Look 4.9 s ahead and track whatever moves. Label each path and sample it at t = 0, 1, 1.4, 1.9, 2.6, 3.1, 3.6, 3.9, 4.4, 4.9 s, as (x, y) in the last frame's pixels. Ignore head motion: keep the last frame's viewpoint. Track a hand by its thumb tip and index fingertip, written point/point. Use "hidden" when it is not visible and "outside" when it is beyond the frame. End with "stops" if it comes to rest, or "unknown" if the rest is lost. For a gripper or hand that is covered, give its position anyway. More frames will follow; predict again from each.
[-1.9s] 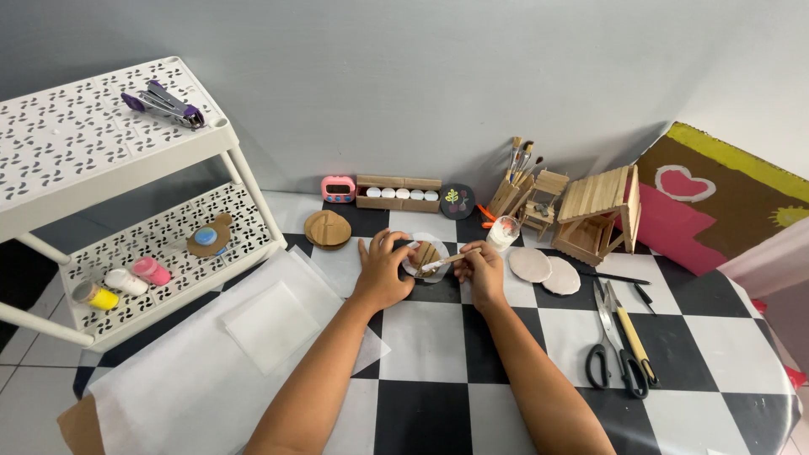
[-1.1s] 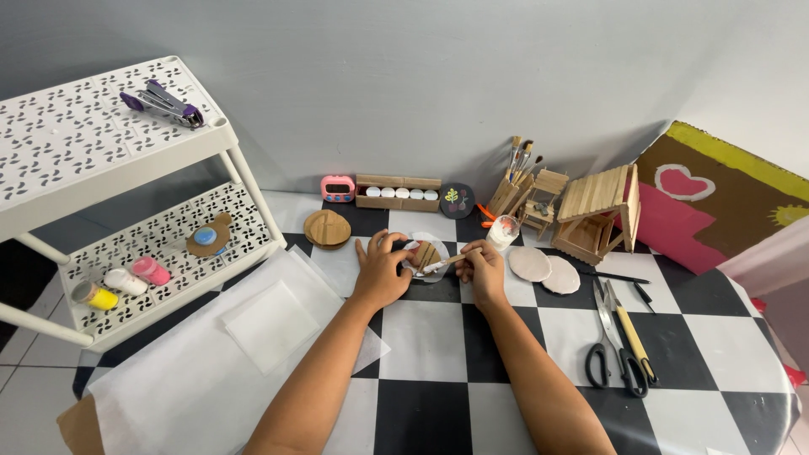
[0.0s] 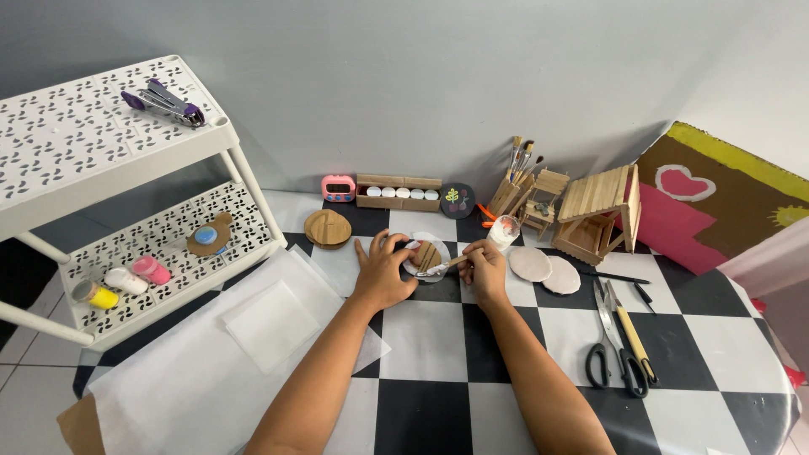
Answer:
wooden glue stick: (453, 262) (459, 258) (458, 259) (459, 259) (458, 254) (455, 249) (452, 262) (449, 265) (438, 270) (444, 266)
left hand: (413, 282)/(415, 266) (416, 276)/(415, 264) (421, 273)/(416, 260) (422, 270)/(417, 257) (415, 263)/(416, 258) (408, 266)/(407, 264) stops
right hand: (469, 254)/(464, 252) (478, 252)/(474, 248) (477, 252)/(473, 248) (478, 253)/(475, 249) (477, 251)/(473, 246) (475, 256)/(465, 249) (473, 260)/(463, 258) (468, 263)/(459, 261) (458, 267)/(450, 265) (465, 263)/(458, 262)

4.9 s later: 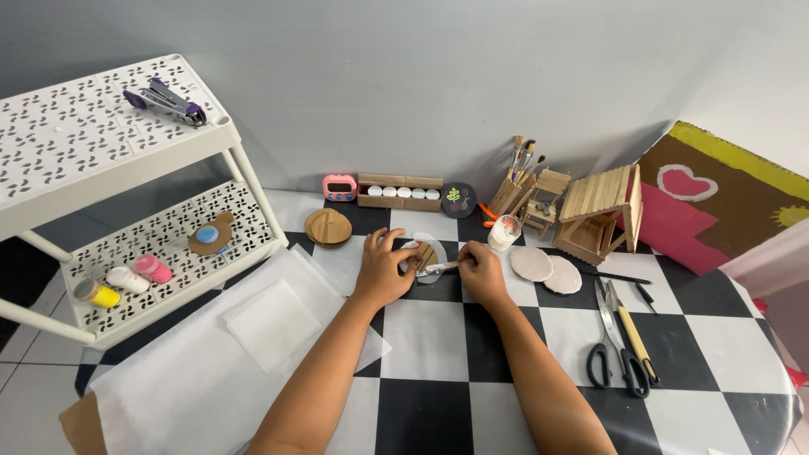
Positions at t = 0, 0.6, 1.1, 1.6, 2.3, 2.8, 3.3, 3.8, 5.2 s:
wooden glue stick: (446, 265) (444, 269) (439, 271) (439, 271) (439, 271) (439, 272) (443, 268) (520, 225) (522, 234)
right hand: (467, 262)/(460, 261) (466, 264)/(458, 263) (461, 266)/(453, 266) (462, 265)/(456, 265) (463, 263)/(459, 266) (460, 263)/(456, 266) (469, 259)/(463, 263) (538, 236)/(529, 226) (443, 273)/(424, 271)

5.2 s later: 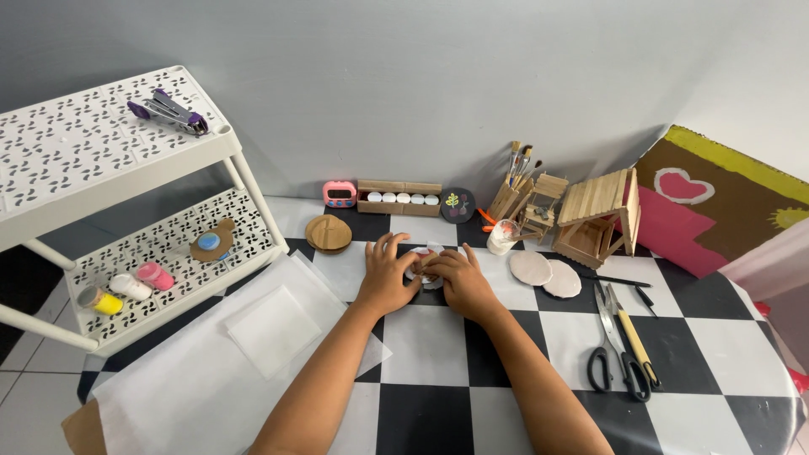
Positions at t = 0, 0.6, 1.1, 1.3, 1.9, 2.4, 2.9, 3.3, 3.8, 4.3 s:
left hand: (419, 277)/(415, 271) (419, 278)/(418, 254) (415, 278)/(418, 252) (413, 275)/(419, 253) (424, 282)/(419, 279) (420, 278)/(414, 276) (419, 278)/(415, 259) stops

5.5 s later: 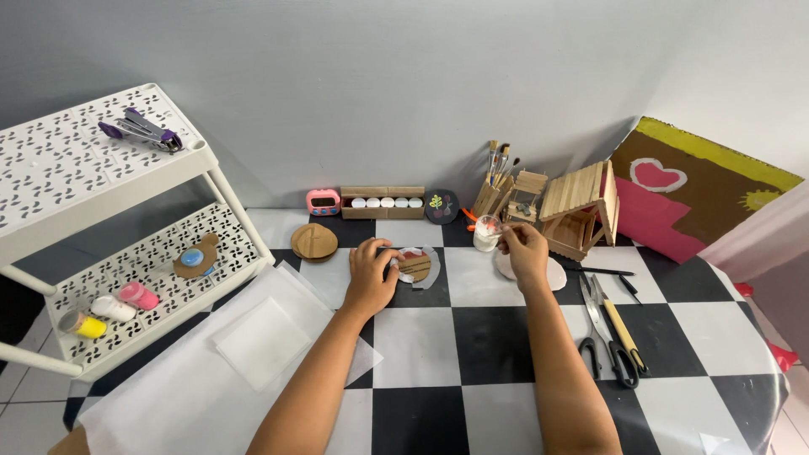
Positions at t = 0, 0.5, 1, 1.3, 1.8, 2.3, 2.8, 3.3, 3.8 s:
wooden glue stick: (503, 229) (511, 228) (504, 232) (503, 230) (507, 225) (498, 232) (500, 235) (505, 231) (472, 239)
right hand: (507, 228)/(503, 228) (520, 231)/(514, 228) (515, 232)/(510, 227) (518, 230)/(512, 226) (529, 229)/(524, 223) (503, 235)/(499, 230) (514, 233)/(507, 229) (523, 228)/(517, 227) (489, 232)/(484, 227)

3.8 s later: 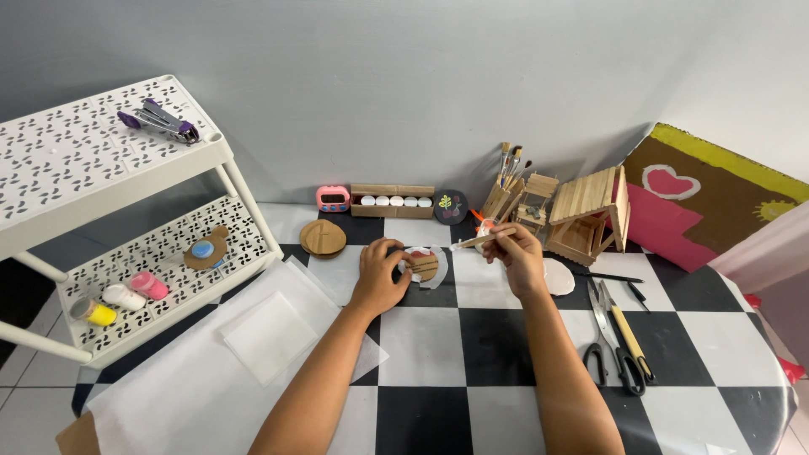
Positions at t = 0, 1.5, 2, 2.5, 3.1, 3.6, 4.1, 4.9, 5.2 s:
wooden glue stick: (480, 240) (443, 271) (443, 271) (450, 265) (452, 262) (444, 271) stops
right hand: (498, 233)/(493, 229) (460, 267)/(456, 262) (459, 266)/(455, 262) (466, 262)/(462, 257) (467, 260)/(463, 255) (456, 271)/(452, 265) (461, 268)/(460, 261) (473, 264)/(466, 259) (465, 270)/(460, 264)

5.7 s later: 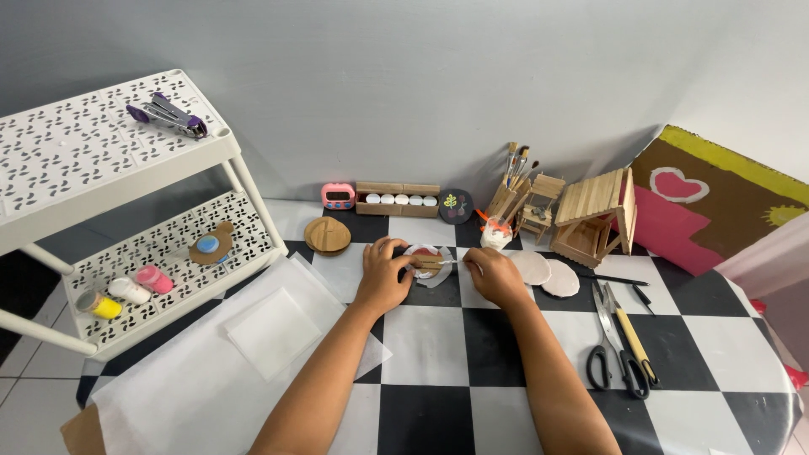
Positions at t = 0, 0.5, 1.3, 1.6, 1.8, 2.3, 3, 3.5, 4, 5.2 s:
wooden glue stick: (453, 262) (442, 270) (444, 270) (450, 266) (450, 268) (510, 225) (513, 234) stops
left hand: (413, 272)/(415, 265) (413, 271)/(415, 265) (412, 272)/(414, 265) (412, 272)/(414, 265) (411, 271)/(414, 265) (411, 273)/(417, 268) (416, 290)/(419, 277) (420, 280)/(416, 279) (419, 279)/(415, 278) (418, 279)/(417, 246)
right hand: (469, 264)/(467, 262) (459, 267)/(458, 271) (465, 266)/(463, 270) (466, 266)/(465, 267) (467, 266)/(467, 267) (534, 233)/(524, 227) (452, 270)/(431, 259) (441, 275)/(423, 271) (444, 279)/(423, 273) (448, 279)/(425, 278)

